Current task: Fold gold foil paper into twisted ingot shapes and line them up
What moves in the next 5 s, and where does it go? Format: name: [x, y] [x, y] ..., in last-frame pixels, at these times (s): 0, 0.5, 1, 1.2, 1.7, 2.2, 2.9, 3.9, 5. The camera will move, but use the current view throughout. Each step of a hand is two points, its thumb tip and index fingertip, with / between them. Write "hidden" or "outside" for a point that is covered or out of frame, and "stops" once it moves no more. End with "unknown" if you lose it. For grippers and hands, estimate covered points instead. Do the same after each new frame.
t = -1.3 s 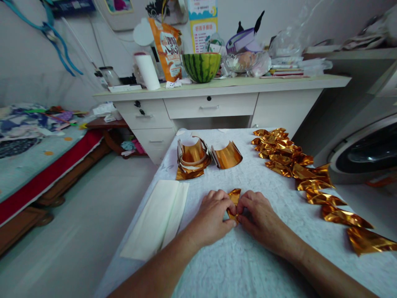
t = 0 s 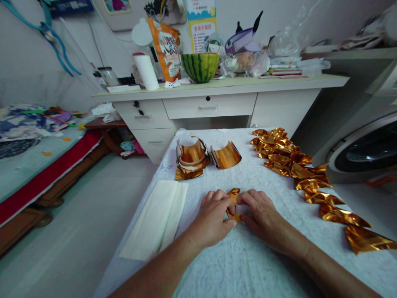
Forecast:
gold foil paper piece: [233, 204] [234, 204] [237, 208] [238, 208] [240, 209] [241, 205] [234, 205] [234, 203] [238, 200]
left hand: [233, 221]/[234, 216] [232, 222]/[235, 216] [226, 219]/[231, 215] [222, 218]/[230, 215] [222, 217]/[231, 217] [226, 210]/[229, 210] [223, 195]/[226, 196] [223, 198]/[229, 198] [239, 229]/[239, 216]
right hand: [247, 215]/[237, 208] [250, 200]/[241, 189] [244, 197]/[242, 202] [246, 198]/[246, 198] [247, 202]/[247, 204] [250, 199]/[255, 201] [246, 206]/[237, 196] [246, 207]/[240, 208] [258, 226]/[244, 220]

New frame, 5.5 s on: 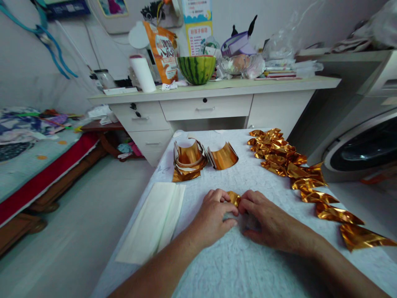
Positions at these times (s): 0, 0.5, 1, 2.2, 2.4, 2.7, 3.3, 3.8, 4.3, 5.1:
left hand: [236, 224]/[240, 218] [235, 227]/[237, 216] [236, 224]/[239, 217] [236, 216]/[237, 218] [235, 216]/[236, 218] [236, 215]/[236, 218] [233, 215]/[234, 219] [233, 216]/[234, 219] [232, 213]/[233, 217] [233, 217]/[234, 216]
right hand: [251, 231]/[241, 219] [250, 227]/[239, 218] [246, 229]/[239, 218] [247, 215]/[247, 221] [247, 212]/[245, 216] [245, 212]/[244, 211] [249, 207]/[243, 209] [244, 212]/[242, 212] [245, 212]/[243, 212] [241, 212]/[241, 212]

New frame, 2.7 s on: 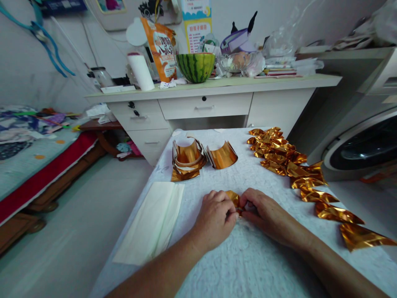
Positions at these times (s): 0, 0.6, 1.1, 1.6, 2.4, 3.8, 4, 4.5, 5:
left hand: [236, 215]/[235, 218] [232, 214]/[233, 218] [233, 215]/[233, 219] [231, 213]/[233, 217] [232, 216]/[233, 215] [224, 218]/[232, 215] [225, 218]/[229, 216] [215, 200]/[221, 202] [219, 204]/[225, 203]
right hand: [244, 212]/[243, 211] [248, 206]/[242, 208] [243, 212]/[241, 211] [244, 211]/[242, 212] [240, 211]/[240, 212] [252, 220]/[241, 215] [243, 215]/[241, 214] [242, 209]/[238, 217] [244, 219]/[239, 219]

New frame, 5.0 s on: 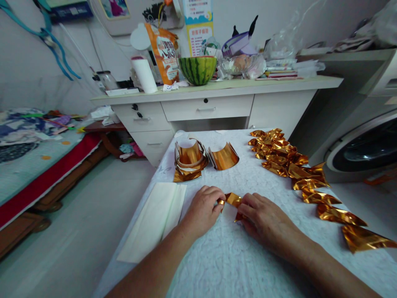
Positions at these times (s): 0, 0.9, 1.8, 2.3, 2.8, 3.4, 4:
left hand: [220, 205]/[226, 203] [227, 216]/[230, 204] [223, 207]/[226, 211] [229, 208]/[230, 211] [228, 207]/[227, 211] [227, 203]/[223, 205] [226, 203]/[219, 205]
right hand: [245, 219]/[240, 220] [247, 212]/[245, 215] [243, 208]/[244, 214] [241, 208]/[239, 213] [243, 207]/[244, 216] [244, 203]/[245, 211] [244, 202]/[248, 210]

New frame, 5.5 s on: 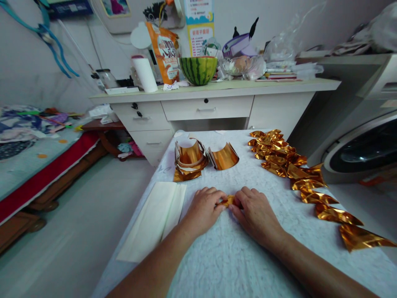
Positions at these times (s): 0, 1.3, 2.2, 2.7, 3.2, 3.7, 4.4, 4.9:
gold foil paper piece: [228, 201] [233, 202] [234, 203] [236, 201] [236, 201] [237, 202] [234, 204] [234, 205]
right hand: [232, 204]/[236, 206] [245, 202]/[241, 191] [245, 209]/[242, 202] [248, 207]/[241, 203] [248, 204]/[247, 207] stops

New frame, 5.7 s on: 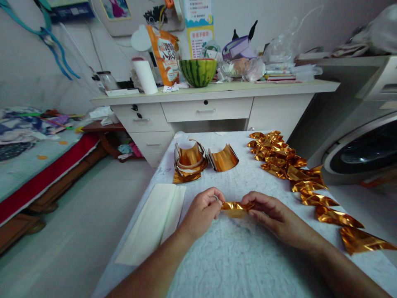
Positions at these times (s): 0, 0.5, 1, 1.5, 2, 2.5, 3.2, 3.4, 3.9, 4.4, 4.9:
gold foil paper piece: [236, 208] [241, 204] [241, 210] [240, 211] [240, 214] [240, 212] [240, 206] [236, 206] [236, 206] [242, 200] [304, 170]
left hand: [221, 204]/[223, 204] [229, 208]/[229, 202] [231, 209]/[229, 206] [230, 212]/[228, 209] [232, 215]/[228, 210] [230, 215]/[231, 214] [232, 215]/[232, 209] [226, 211]/[229, 203] [223, 208]/[230, 200] [230, 207]/[232, 197] [228, 212]/[234, 199]
right hand: [248, 211]/[244, 210] [255, 202]/[255, 204] [258, 210]/[255, 213] [255, 213]/[253, 215] [253, 215]/[256, 216] [252, 211]/[250, 208] [246, 203]/[251, 205] [247, 204]/[248, 206] [245, 205]/[247, 207] [253, 198]/[256, 199] [322, 171]/[325, 166]

